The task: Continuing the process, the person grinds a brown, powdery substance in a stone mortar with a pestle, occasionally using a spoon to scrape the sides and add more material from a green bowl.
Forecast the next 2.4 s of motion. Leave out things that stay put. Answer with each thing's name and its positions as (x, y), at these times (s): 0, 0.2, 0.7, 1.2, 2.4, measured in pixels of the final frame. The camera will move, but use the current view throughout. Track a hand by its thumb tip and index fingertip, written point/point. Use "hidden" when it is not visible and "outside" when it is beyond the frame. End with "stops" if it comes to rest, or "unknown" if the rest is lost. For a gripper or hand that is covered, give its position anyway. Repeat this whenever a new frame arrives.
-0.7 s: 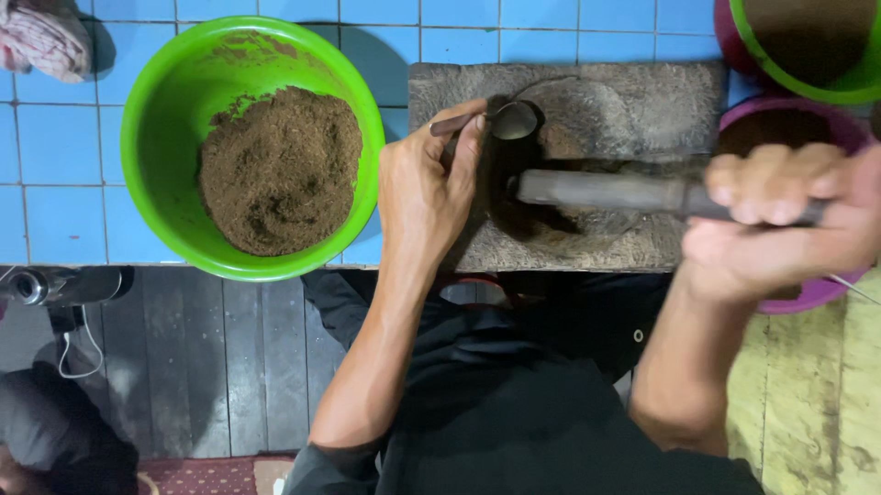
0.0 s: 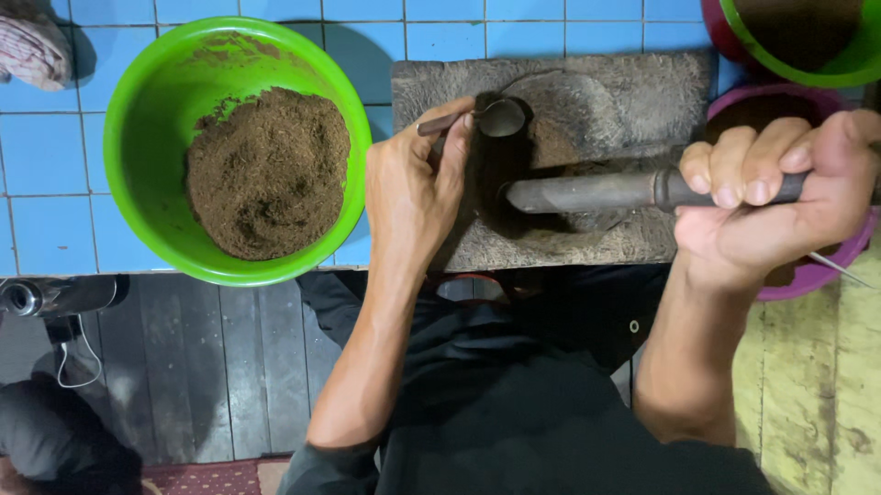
long gray pestle: (658, 190) (694, 195) (667, 196) (656, 193) (629, 175)
right hand: (836, 134)/(789, 175) (856, 197)/(845, 195) (845, 160)/(778, 211) (777, 146)/(744, 192) (752, 98)/(735, 142)

